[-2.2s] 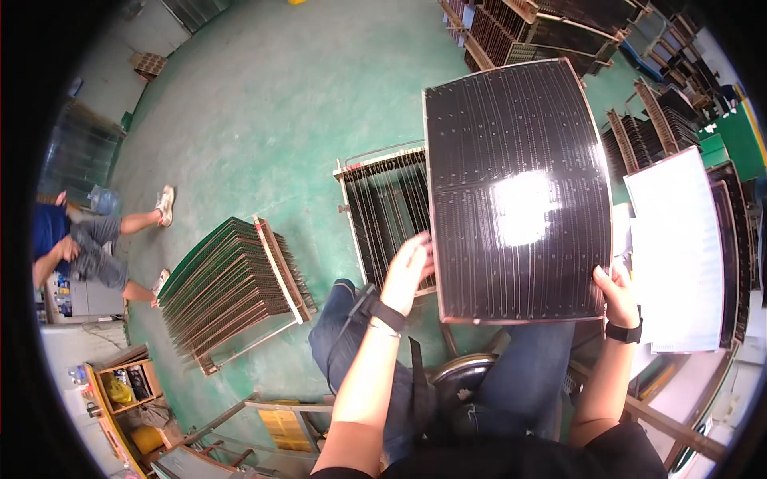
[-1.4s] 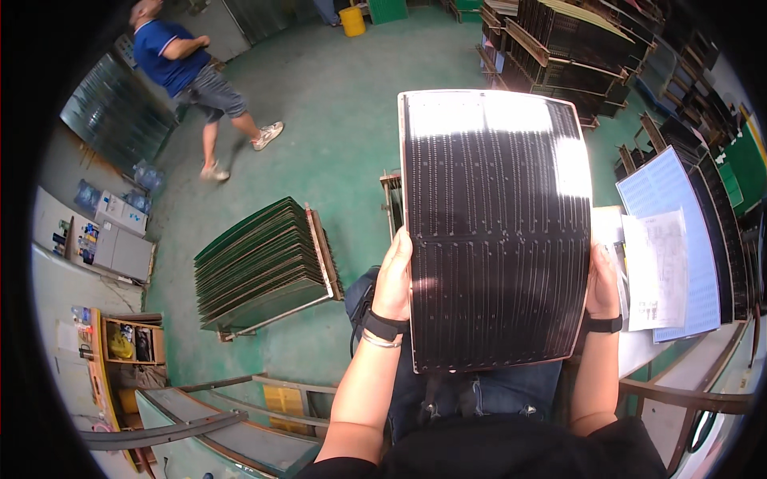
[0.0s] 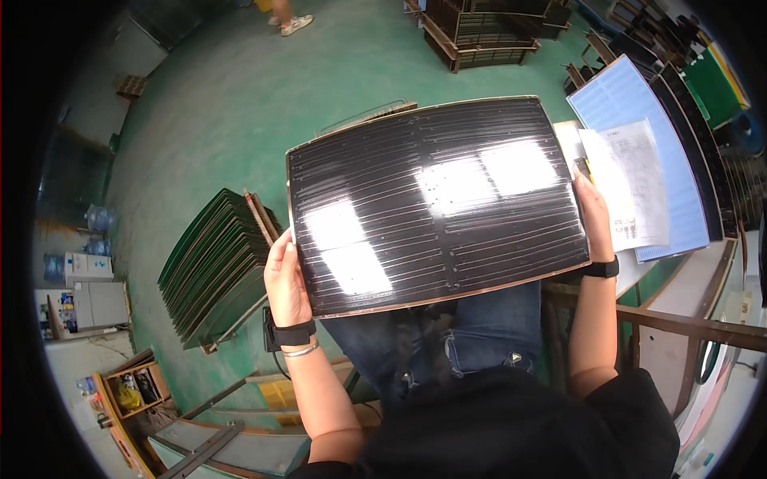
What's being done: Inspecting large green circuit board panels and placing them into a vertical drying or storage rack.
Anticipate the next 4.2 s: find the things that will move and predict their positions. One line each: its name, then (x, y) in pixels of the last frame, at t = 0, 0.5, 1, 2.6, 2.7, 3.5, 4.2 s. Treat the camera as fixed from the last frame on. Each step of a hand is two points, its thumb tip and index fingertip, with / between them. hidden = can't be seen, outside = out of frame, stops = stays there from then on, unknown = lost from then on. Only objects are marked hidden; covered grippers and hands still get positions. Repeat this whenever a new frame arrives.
large dark glossy circuit board panel: (436, 206) (425, 191) (447, 220) (448, 203) stops
left hand: (292, 243)/(295, 227) (284, 252)/(283, 236) (305, 252)/(296, 246) (312, 246)/(295, 219) (317, 247)/(298, 219) (321, 246)/(305, 219) (321, 249)/(309, 223)
right hand: (580, 179)/(565, 169) (583, 190)/(568, 173) (591, 170)/(581, 157) (594, 189)/(591, 168) (589, 189)/(584, 169) unknown

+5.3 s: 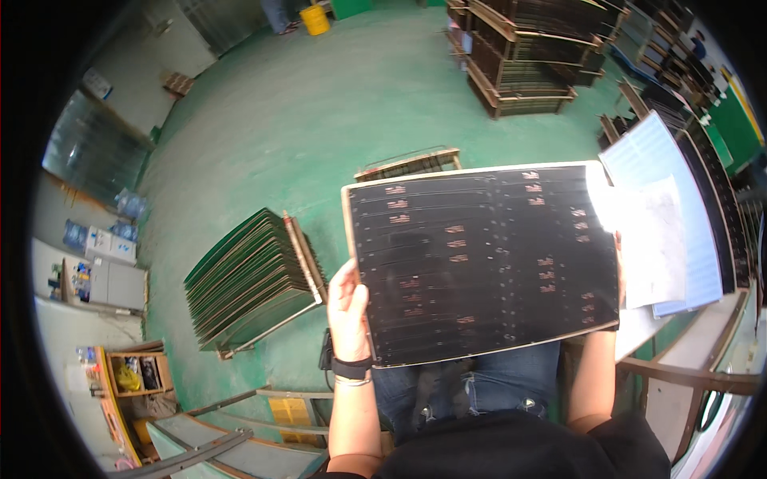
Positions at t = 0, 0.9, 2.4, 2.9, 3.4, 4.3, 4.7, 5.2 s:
large dark glossy circuit board panel: (489, 263) (501, 207) (471, 176) (470, 182) (465, 202) hidden hidden hidden
large dark glossy circuit board panel: hidden hidden hidden hidden hidden (466, 203) (467, 199) (468, 166)
left hand: (365, 287)/(351, 262) (379, 267)/(369, 252) unknown
right hand: (610, 256)/(610, 236) (603, 266)/(568, 234) (491, 203)/(494, 173) (492, 199)/(487, 170) (478, 226)/(477, 207) (478, 242)/(475, 226) (473, 244)/(476, 226) (497, 214)/(497, 209)

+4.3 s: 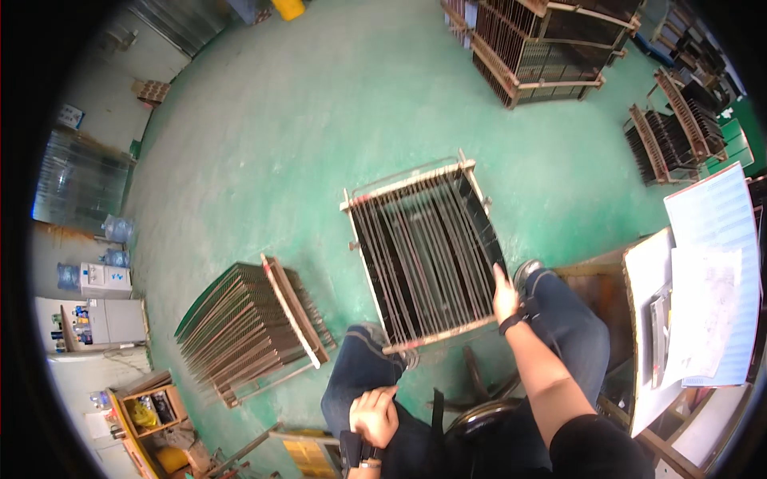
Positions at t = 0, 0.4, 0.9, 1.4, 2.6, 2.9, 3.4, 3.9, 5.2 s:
large dark glossy circuit board panel: (484, 234) (485, 231) (496, 215) (496, 312) (516, 416) (520, 406) (533, 347) (529, 222) (499, 235)
left hand: (387, 399)/(395, 391) (392, 399)/(400, 390) (395, 389)/(400, 382) (410, 425)/(407, 395) (343, 452)/(343, 440) (348, 449)/(345, 438) (411, 418)/(400, 394) (387, 395)/(392, 383) unknown
right hand: (499, 283)/(495, 265) (493, 287)/(497, 267) (533, 286)/(533, 275) (599, 378)/(592, 358) (669, 333)/(656, 316) (668, 331)/(655, 309) (624, 384)/(596, 355) (561, 293)/(569, 265) (535, 265)/(533, 230)

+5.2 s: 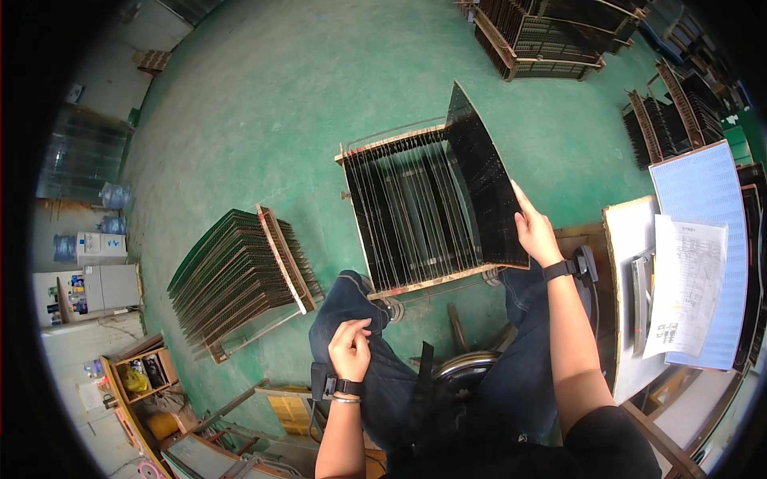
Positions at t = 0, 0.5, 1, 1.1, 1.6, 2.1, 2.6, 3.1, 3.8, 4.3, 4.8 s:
large dark glossy circuit board panel: (485, 182) (469, 187) hidden hidden hidden hidden hidden hidden hidden hidden hidden
large dark glossy circuit board panel: hidden hidden hidden hidden hidden (469, 191) (481, 177) (460, 243) (464, 354) (465, 375) (379, 293)
right hand: (520, 215)/(518, 179) (480, 225)/(479, 199) (470, 236)/(469, 222) (473, 234)/(468, 229) (474, 228)/(473, 219) (470, 234)/(475, 221) (514, 223)/(513, 212) (569, 319)/(558, 300) (634, 331)/(634, 300) (644, 326)/(647, 304) (557, 341)/(547, 307)

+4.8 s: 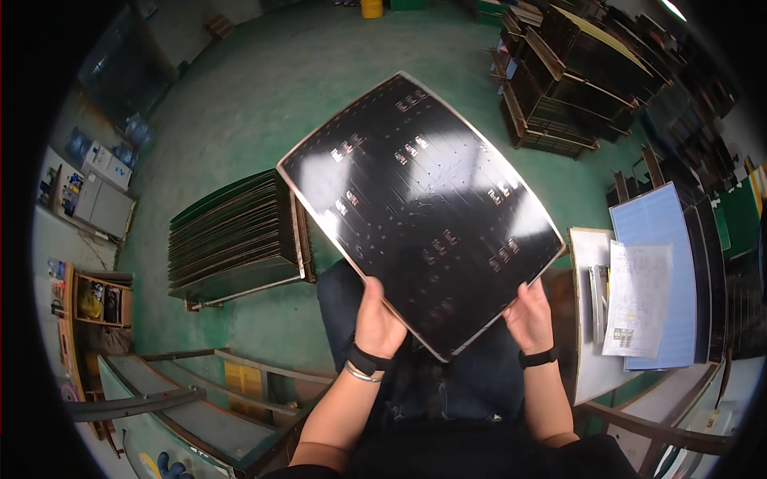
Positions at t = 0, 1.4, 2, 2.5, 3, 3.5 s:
large dark glossy circuit board panel: (422, 210) (469, 252) (485, 280) (487, 271) (536, 198) (484, 198)
left hand: (361, 275)/(385, 253) (333, 278)/(332, 270) (342, 281)/(343, 269) (344, 272)/(348, 250) (429, 301)/(429, 287) (354, 276)/(358, 269)
right hand: (533, 282)/(525, 260) (603, 275)/(604, 265) (605, 270)/(607, 260) (598, 269)/(594, 255) (546, 258)/(557, 241) (504, 230)/(510, 211)

